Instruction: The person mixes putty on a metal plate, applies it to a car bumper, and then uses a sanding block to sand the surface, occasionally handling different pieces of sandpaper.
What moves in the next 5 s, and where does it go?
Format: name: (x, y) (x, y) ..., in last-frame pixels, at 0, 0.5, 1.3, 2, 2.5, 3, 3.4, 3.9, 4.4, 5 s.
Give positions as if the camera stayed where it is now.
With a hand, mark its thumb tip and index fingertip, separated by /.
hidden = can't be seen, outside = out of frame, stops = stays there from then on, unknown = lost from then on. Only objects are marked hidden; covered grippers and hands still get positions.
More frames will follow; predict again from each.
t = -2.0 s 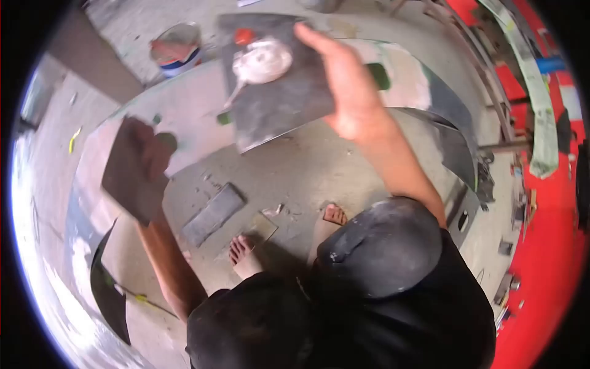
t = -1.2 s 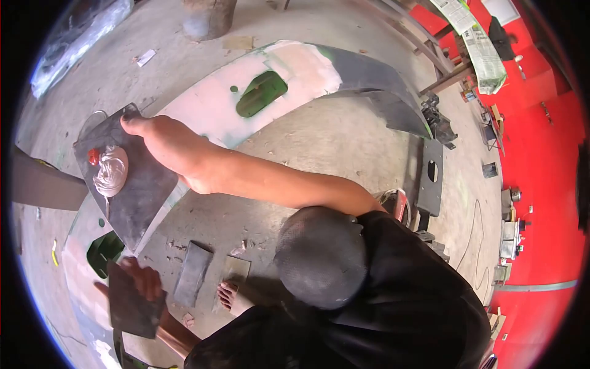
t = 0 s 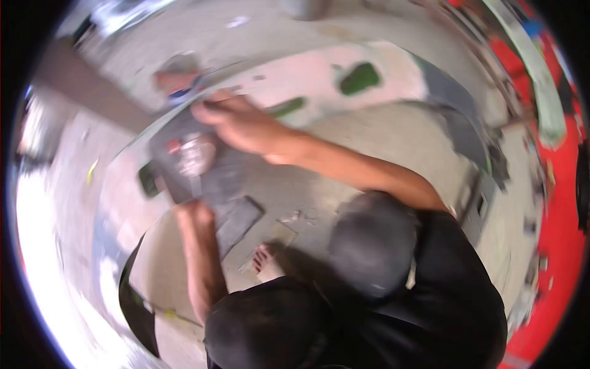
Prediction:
metal plate with putty and red hardener: (201, 157) (367, 61) (474, 237) (475, 231) stops
left hand: (158, 163)/(172, 144) (286, 117)/(320, 130) (346, 182)/(346, 195) (335, 181)/(334, 191) (342, 182)/(341, 193) (339, 182)/(340, 194) (339, 182)/(337, 194) (337, 179)/(336, 192) (337, 179)/(336, 192) (305, 188)/(319, 195)
right hand: (192, 110)/(184, 99) (440, 52)/(415, 66) (478, 243)/(478, 251) (481, 245)/(480, 249) (480, 255)/(481, 261) (478, 250)/(475, 255) (467, 254)/(461, 259) (462, 255)/(459, 256) (469, 264)/(474, 263) (412, 187)/(395, 172)

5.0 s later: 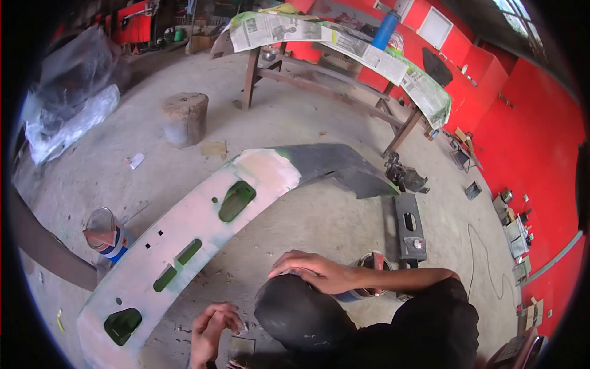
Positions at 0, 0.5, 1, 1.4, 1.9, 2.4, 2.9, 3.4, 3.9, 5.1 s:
long wooden sanding block: hidden hidden hidden hidden hidden (360, 35) (360, 35) (353, 26) (301, 12) (69, 203)
worn gray sandpaper strip: hidden hidden hidden hidden hidden (360, 35) (360, 35) (354, 27) (301, 12) (69, 203)
left hand: (218, 312)/(232, 312) outside/(180, 356) (111, 247)/(108, 235) (229, 168)/(216, 160) (228, 167)/(218, 170) (229, 160)/(218, 164) (227, 164)/(218, 171) (227, 165)/(217, 171) (226, 162)/(215, 159) (53, 230)/(75, 214)
right hand: (293, 278)/(273, 276) (244, 283)/(230, 288) (320, 116)/(315, 118) (313, 48)/(309, 45) (333, 29)/(337, 19) (331, 29)/(334, 20) (330, 29)/(331, 21) (330, 18)/(331, 10) outside (236, 73)/(226, 80)

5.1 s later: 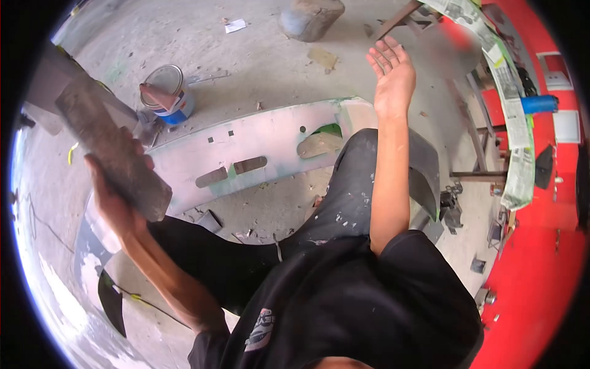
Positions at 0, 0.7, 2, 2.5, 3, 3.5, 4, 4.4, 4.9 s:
long wooden sanding block: (115, 149) (111, 201) (102, 288) (97, 288) (98, 269) (103, 265) (103, 266) (103, 266) (105, 273)
worn gray sandpaper strip: (115, 149) (113, 202) (102, 286) (97, 286) (97, 265) (101, 262) (101, 262) (102, 262) (103, 270)
left hand: (89, 157)/(122, 127) (98, 177)/(116, 146) (95, 262)/(86, 262) (92, 260)/(80, 259) (98, 246)/(85, 244) (106, 245)/(92, 243) stops
right hand: (400, 45)/(382, 38) (206, 126)/(208, 118) (192, 133)/(201, 132) (191, 132)/(201, 133) (190, 137)/(200, 136) (191, 138)/(199, 136) (191, 137)/(199, 137) (191, 138)/(199, 137) (191, 137)/(199, 131)

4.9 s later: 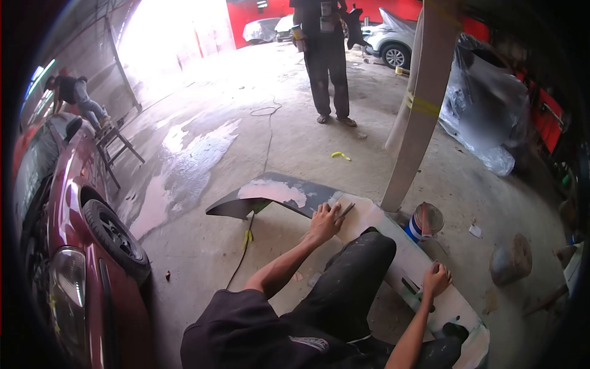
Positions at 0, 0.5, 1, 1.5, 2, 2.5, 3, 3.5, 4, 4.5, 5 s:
long wooden sanding block: (336, 221) (335, 220) (338, 217) (338, 218) (338, 217) (338, 215) (422, 208) (427, 266) (423, 265) (422, 263) (415, 264)
worn gray sandpaper strip: (338, 220) (338, 218) (340, 217) (340, 217) (340, 217) (341, 213) (435, 210) (436, 268) (427, 271) (425, 268) (416, 265)
left hand: (342, 219)/(339, 205) (341, 219)/(337, 205) (343, 219)/(339, 204) (343, 219)/(339, 204) (343, 219)/(339, 204) (343, 214)/(339, 201) (413, 226)/(421, 192) (414, 288)/(439, 291) (430, 263)/(444, 252) (442, 260)/(441, 237) (435, 251)/(428, 240)
right hand: (438, 263)/(438, 266) (437, 262)/(438, 266) (439, 263)/(437, 268) (438, 264)/(438, 267) (438, 264)/(438, 266) (454, 264)/(447, 261) (440, 250)/(431, 252) (431, 269)/(428, 256) (432, 262)/(430, 250) (434, 260)/(437, 247) (420, 263)/(429, 252)

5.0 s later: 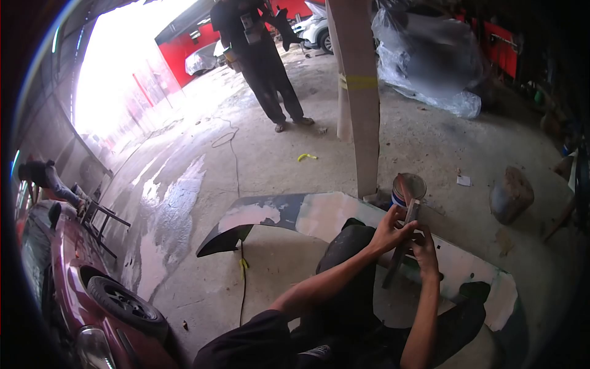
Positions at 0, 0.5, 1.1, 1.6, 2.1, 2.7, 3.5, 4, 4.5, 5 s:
long wooden sanding block: (401, 243) (396, 242) (389, 240) (388, 240) (386, 239) (383, 236) (331, 227) (333, 237) (332, 222) (287, 205)
worn gray sandpaper strip: (402, 244) (397, 243) (391, 240) (388, 240) (386, 239) (383, 236) hidden hidden hidden hidden
left hand: (416, 223)/(406, 215) (408, 219)/(400, 210) (395, 208)/(399, 206) (391, 205)/(408, 215) (390, 204)/(407, 212) (386, 203)/(403, 210) (340, 223)/(340, 207) (341, 229)/(343, 214) (342, 215)/(342, 199) (293, 191)/(288, 184)
right hand: (406, 240)/(413, 226) (399, 240)/(405, 224) (429, 227)/(419, 232) (429, 238)/(423, 228) (432, 239)/(425, 229) (437, 231)/(429, 227) (431, 228)/(431, 233) stops

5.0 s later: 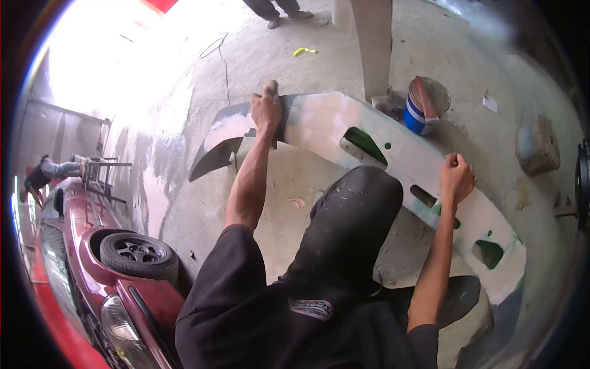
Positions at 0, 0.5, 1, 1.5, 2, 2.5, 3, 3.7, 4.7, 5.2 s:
long wooden sanding block: (271, 113) (238, 131) (245, 139) (238, 143) (220, 147) (210, 145) (221, 144) (331, 108) (454, 237) (432, 212)
worn gray sandpaper strip: hidden hidden hidden hidden hidden hidden hidden (331, 108) (451, 241) outside
left hand: (277, 94)/(271, 86) (239, 115)/(230, 107) (248, 124)/(240, 114) (242, 131)/(233, 120) (223, 133)/(215, 125) (210, 130)/(202, 126) (219, 128)/(210, 121) (326, 69)/(325, 59) (478, 222)/(467, 210) (449, 192)/(458, 204)
right hand: (454, 156)/(453, 162) (451, 153)/(452, 159) (452, 155)/(452, 159) (454, 156)/(454, 159) (455, 156)/(457, 160) (456, 156)/(459, 160) (453, 156)/(454, 158) (431, 169)/(430, 159) (458, 252)/(463, 254) outside

